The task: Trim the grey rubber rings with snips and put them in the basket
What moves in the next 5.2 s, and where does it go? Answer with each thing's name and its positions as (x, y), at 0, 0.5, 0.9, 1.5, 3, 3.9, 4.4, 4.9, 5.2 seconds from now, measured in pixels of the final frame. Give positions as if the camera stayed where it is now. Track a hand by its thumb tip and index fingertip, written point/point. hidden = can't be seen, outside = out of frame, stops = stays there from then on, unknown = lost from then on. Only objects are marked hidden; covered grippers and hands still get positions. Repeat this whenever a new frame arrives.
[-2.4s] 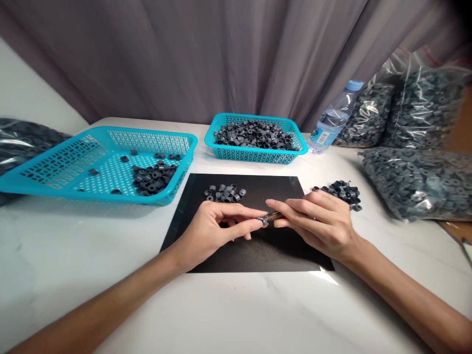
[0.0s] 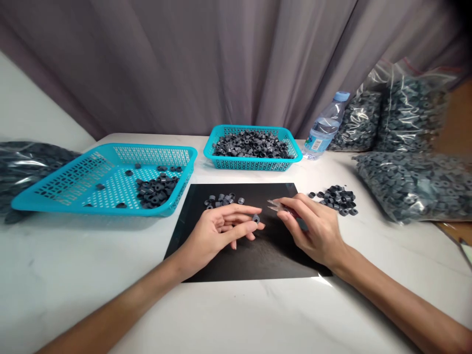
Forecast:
grey rubber ring: (256, 219) (255, 222) (254, 223) (256, 223) hidden (259, 233) stops
small metal snips: (279, 206) (279, 204) (278, 204) (277, 210) (272, 213) (271, 222) (269, 223) (286, 201) (282, 210)
left hand: (259, 225)/(261, 213) (258, 228)/(262, 218) (258, 231)/(261, 218) (256, 231)/(264, 219) (262, 238)/(270, 230) (260, 238)/(268, 227) (259, 236)/(267, 227) (259, 237)/(271, 229) (259, 237)/(270, 230)
right hand: (281, 213)/(276, 206) (280, 209)/(278, 203) (278, 209)/(278, 204) (267, 224)/(269, 210) (262, 229)/(266, 219) (272, 226)/(267, 225) (266, 229)/(265, 225) (281, 205)/(279, 208) (273, 214)/(276, 215)

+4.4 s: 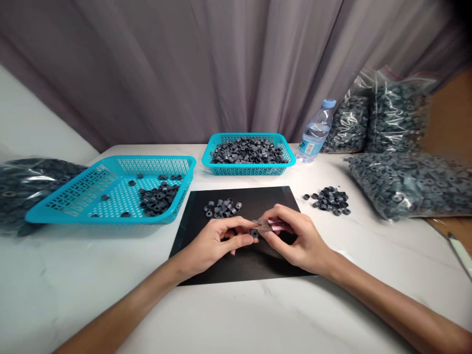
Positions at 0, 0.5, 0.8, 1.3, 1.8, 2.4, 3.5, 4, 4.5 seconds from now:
grey rubber ring: (254, 234) (255, 236) (255, 236) (256, 236) (254, 233) (248, 242) stops
small metal snips: (265, 226) (280, 205) (277, 214) (271, 223) (270, 212) (260, 239) (260, 237) (260, 238) (264, 229)
left hand: (256, 239)/(264, 230) (257, 240)/(267, 232) (257, 240)/(267, 233) (257, 241)/(267, 231) (253, 235)/(266, 228) (246, 244)/(258, 242) (249, 244)/(258, 244) (250, 244)/(259, 242) (250, 244)/(264, 240)
right hand: (263, 232)/(262, 229) (275, 209)/(274, 211) (269, 218)/(271, 218) (265, 229)/(268, 227) (272, 220)/(262, 204) (265, 242)/(258, 229) (264, 240)/(251, 225) (264, 242)/(251, 228) (268, 235)/(258, 224)

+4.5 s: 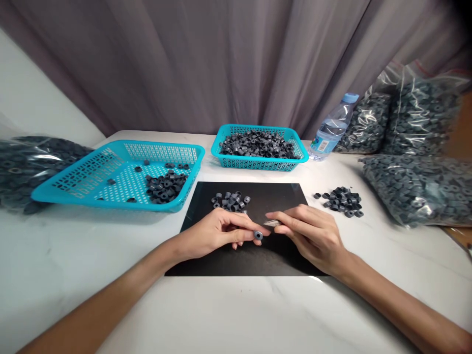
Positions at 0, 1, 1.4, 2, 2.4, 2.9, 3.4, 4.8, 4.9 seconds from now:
left hand: (258, 237)/(273, 234) (258, 235)/(272, 230) (258, 237)/(272, 231) (258, 233)/(272, 228) (257, 228)/(266, 227) (257, 229)/(264, 232) (257, 231)/(264, 234) stops
right hand: (278, 230)/(268, 218) (265, 239)/(263, 227) (265, 237)/(262, 227) (278, 219)/(261, 218) (276, 229)/(261, 211) (277, 229)/(262, 215) (276, 230)/(262, 217) (275, 232)/(264, 221) (275, 231)/(264, 221)

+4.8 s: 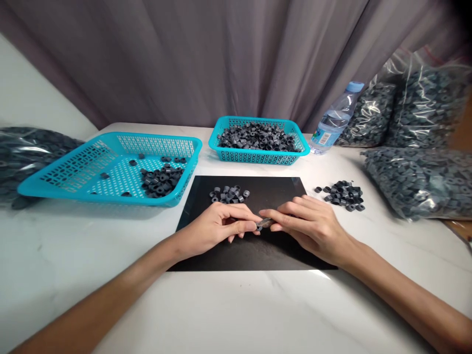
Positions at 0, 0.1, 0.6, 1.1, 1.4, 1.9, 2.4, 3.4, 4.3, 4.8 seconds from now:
small metal snips: (268, 222) (267, 223) (268, 223) (271, 219) (269, 222) (269, 224) (268, 225) (277, 208) (278, 197) (276, 198)
left hand: (257, 227)/(264, 231) (257, 227)/(265, 231) (257, 228)/(263, 234) (257, 227)/(266, 229) (257, 227)/(265, 230) (258, 228)/(264, 234) (259, 229)/(262, 238) (259, 228)/(270, 227) (258, 228)/(269, 226) (259, 220)/(265, 222)
right hand: (275, 226)/(263, 215) (274, 226)/(263, 215) (275, 226)/(263, 216) (277, 224)/(266, 214) (276, 229)/(263, 214) (276, 230)/(263, 216) (274, 231)/(262, 218) (284, 214)/(272, 205) (282, 203)/(274, 202) (280, 205)/(272, 202)

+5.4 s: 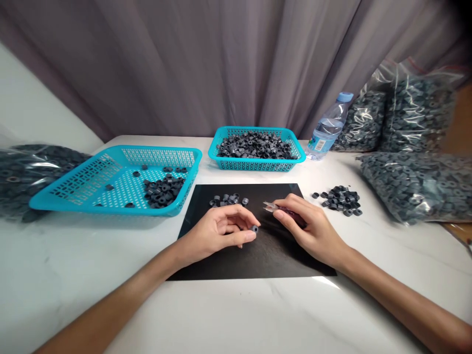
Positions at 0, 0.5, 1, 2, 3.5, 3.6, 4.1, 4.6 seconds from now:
small metal snips: (274, 207) (273, 207) (273, 208) (271, 209) (271, 209) (271, 209) (270, 215) (268, 219)
left hand: (259, 238)/(258, 228) (257, 236)/(253, 224) (257, 238)/(252, 227) (256, 238)/(257, 229) (255, 229)/(265, 220) (256, 228)/(263, 218) (255, 223)/(258, 221) (256, 227)/(257, 221)
right hand: (277, 214)/(270, 211) (278, 214)/(271, 212) (278, 215)/(271, 213) (275, 216)/(270, 211) (275, 216)/(267, 210) (275, 216)/(267, 210) (276, 223)/(264, 213) (276, 227)/(261, 211)

